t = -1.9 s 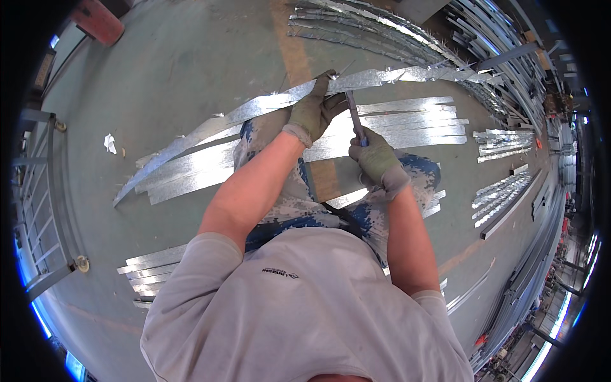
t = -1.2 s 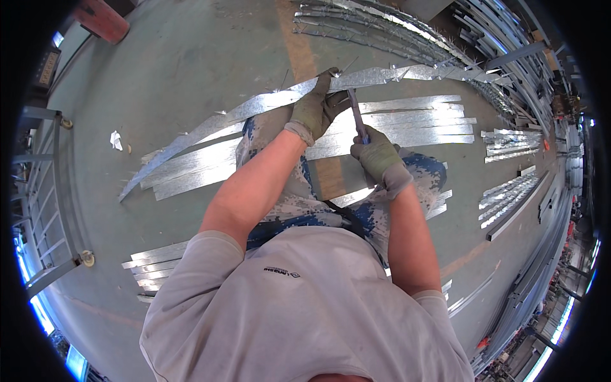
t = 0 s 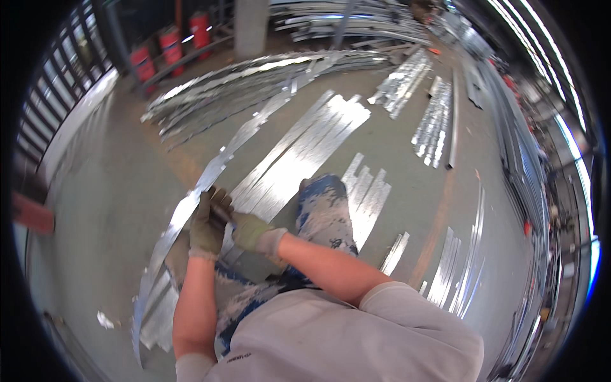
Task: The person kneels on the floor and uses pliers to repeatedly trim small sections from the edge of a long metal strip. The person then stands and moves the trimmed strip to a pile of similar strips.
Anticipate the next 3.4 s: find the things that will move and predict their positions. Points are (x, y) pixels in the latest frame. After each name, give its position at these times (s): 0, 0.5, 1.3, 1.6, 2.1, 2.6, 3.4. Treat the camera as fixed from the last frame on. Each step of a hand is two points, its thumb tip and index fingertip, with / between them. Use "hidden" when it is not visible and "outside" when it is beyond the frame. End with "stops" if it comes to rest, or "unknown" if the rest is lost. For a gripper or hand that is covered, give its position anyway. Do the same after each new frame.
long spiked metal strip: (202, 187) (212, 180) (206, 188) (202, 195) (202, 201) (200, 207) (212, 184)
pliers: (225, 217) (241, 234) (236, 232) (235, 228) (235, 226) (236, 230) (258, 214)
left hand: (202, 195)/(214, 190) (211, 190)/(219, 190) (202, 200)/(218, 193) (185, 206)/(198, 198) (193, 204)/(202, 198) (190, 206)/(197, 197) (182, 200)/(197, 189)
right hand: (233, 233)/(233, 222) (245, 218)/(237, 229) (243, 226)/(219, 237) (244, 227)/(224, 237) (236, 242)/(238, 243) (235, 239)/(235, 244) (257, 225)/(252, 221)

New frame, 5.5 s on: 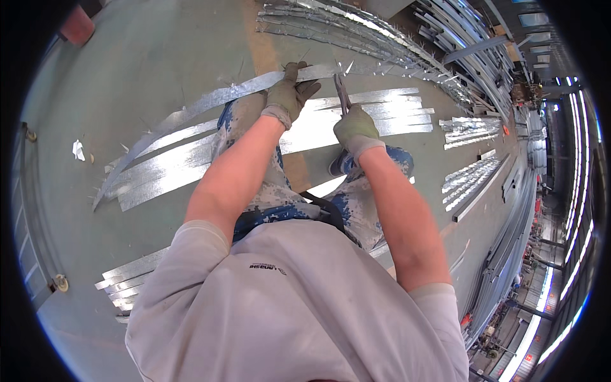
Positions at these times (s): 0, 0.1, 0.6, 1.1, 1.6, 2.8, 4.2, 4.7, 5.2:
long spiked metal strip: (320, 71) (320, 68) (316, 71) (320, 74) (332, 65) (296, 69) (293, 69) (294, 66) (299, 61)
pliers: (345, 102) (345, 99) (342, 103) (342, 106) (342, 134) (327, 116) (319, 122) (313, 123) (323, 117)
left hand: (291, 61)/(305, 63) (291, 60)/(305, 63) (284, 63)/(294, 63) (292, 65)/(299, 65) (302, 56)/(311, 57) (311, 59)/(321, 60) (318, 76)/(322, 79) (317, 71)/(318, 66) (322, 67)/(318, 55)
right hand: (346, 121)/(352, 116) (346, 118)/(352, 115) (340, 121)/(348, 118) (341, 124)/(347, 118) (334, 137)/(328, 133) (318, 118)/(319, 122) (315, 119)/(304, 115) (328, 122)/(291, 118) (330, 121)/(306, 114)

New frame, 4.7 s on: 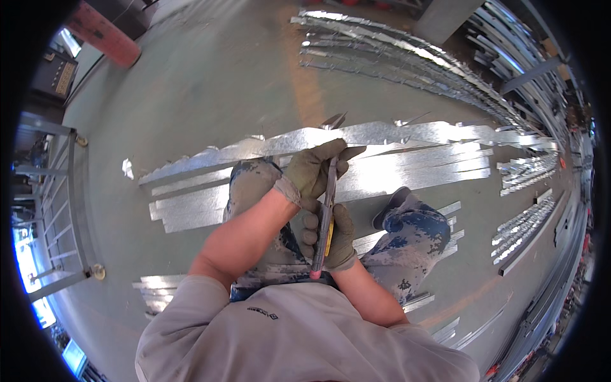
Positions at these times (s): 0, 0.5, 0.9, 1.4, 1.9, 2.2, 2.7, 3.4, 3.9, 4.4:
pliers: (327, 208) (333, 209) (336, 208) (336, 207) (333, 198) (342, 194) (337, 201) (336, 206) (333, 193) (329, 209)
left hand: (337, 143)/(342, 131) (339, 142)/(340, 120) (314, 119)/(342, 121) (315, 123)/(346, 127) (318, 120)/(350, 126) (320, 117)/(348, 121) (302, 120)/(325, 121) stops
right hand: (344, 207)/(304, 201) (339, 215)/(313, 205) (346, 213)/(313, 204) (338, 213)/(316, 205) (317, 213)/(318, 213) (324, 209)/(336, 211) (323, 213)/(332, 211) (338, 211)/(320, 191) (323, 209)/(317, 198) (320, 223)/(318, 207)

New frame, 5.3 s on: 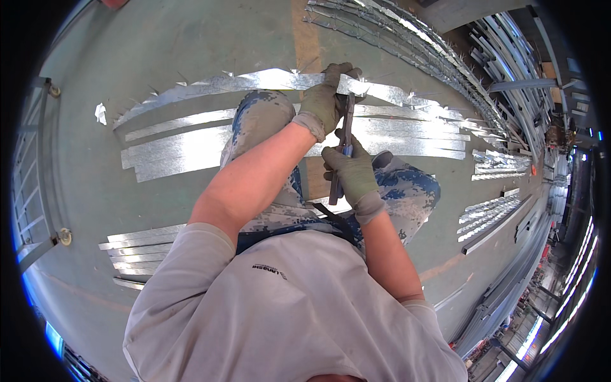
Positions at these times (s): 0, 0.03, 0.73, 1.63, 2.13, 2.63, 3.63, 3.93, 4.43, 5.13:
long spiked metal strip: (320, 81) (320, 81) (334, 79) (350, 78) (372, 84) (355, 85) (335, 80) (334, 80) (331, 80) (323, 80)
pliers: (347, 141) (346, 141) (360, 128) (377, 124) (394, 131) (369, 145) (354, 140) (353, 140) (352, 141) (355, 137)
left hand: (331, 64)/(349, 67) (333, 65)/(349, 68) (356, 67)/(361, 64) (337, 61)/(341, 61) (346, 64)/(355, 65) (347, 68)/(357, 70) (351, 73)/(359, 70) (352, 72)/(360, 70) (356, 76)/(361, 71) (341, 64)/(352, 67)
right hand: (327, 149)/(333, 137) (326, 149)/(333, 136) (351, 145)/(363, 134) (371, 142)/(380, 133) (388, 153)/(398, 140) (356, 159)/(357, 151) (334, 152)/(347, 130) (331, 151)/(347, 130) (331, 155)/(343, 131) (337, 150)/(342, 136)

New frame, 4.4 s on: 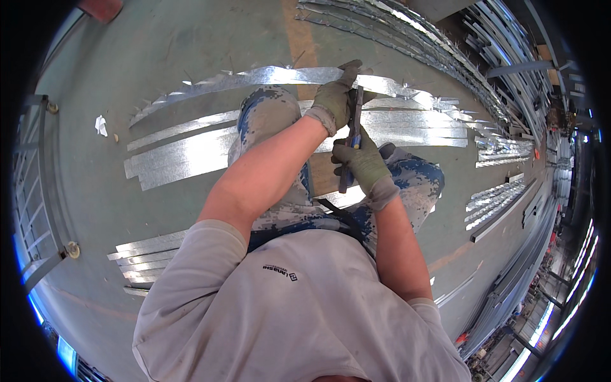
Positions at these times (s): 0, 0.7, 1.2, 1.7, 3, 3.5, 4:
long spiked metal strip: (329, 75) (321, 75) (330, 70) (343, 73) (354, 78) (374, 103) (373, 99)
pliers: (354, 134) (357, 130) (362, 122) (382, 107) (385, 130) (401, 116) (404, 113)
left hand: (353, 70)/(358, 64) (337, 59)/(349, 61) (364, 76)/(353, 59) (361, 59)/(367, 66) (349, 69)/(354, 63) (372, 95)/(371, 80) (345, 73)/(350, 74)
right hand: (334, 149)/(344, 124) (340, 143)/(344, 130) (354, 139)/(357, 130) (384, 127)/(393, 121) (373, 137)/(373, 117) (395, 119)/(396, 103) (402, 114)/(399, 100)

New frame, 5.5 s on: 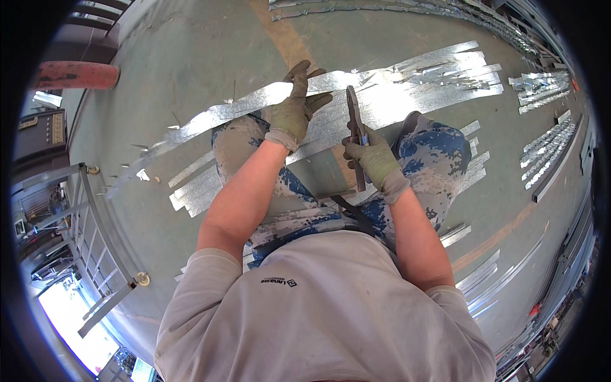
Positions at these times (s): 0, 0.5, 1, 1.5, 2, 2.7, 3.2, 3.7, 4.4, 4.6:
long spiked metal strip: (329, 82) (330, 84) (333, 86) (336, 81) (350, 85) (332, 91) (324, 95) stops
pliers: (359, 131) (360, 131) (363, 120) (370, 118) (385, 120) (370, 142) (351, 143) stops
left hand: (297, 71)/(307, 64) (299, 73)/(308, 68) (313, 77)/(314, 71) (315, 72)/(317, 66) (332, 84)/(329, 73) (319, 89)/(325, 80) (316, 96)/(321, 79) (316, 93)/(323, 80) (317, 87)/(324, 85) (316, 86)/(323, 85)
right hand: (345, 147)/(345, 131) (347, 150)/(348, 131) (362, 146)/(374, 128) (372, 140)/(378, 122) (389, 141)/(392, 125) (363, 154)/(365, 145) (344, 158)/(344, 151) (343, 158)/(342, 150) (339, 154)/(337, 144) (338, 155)/(336, 147)

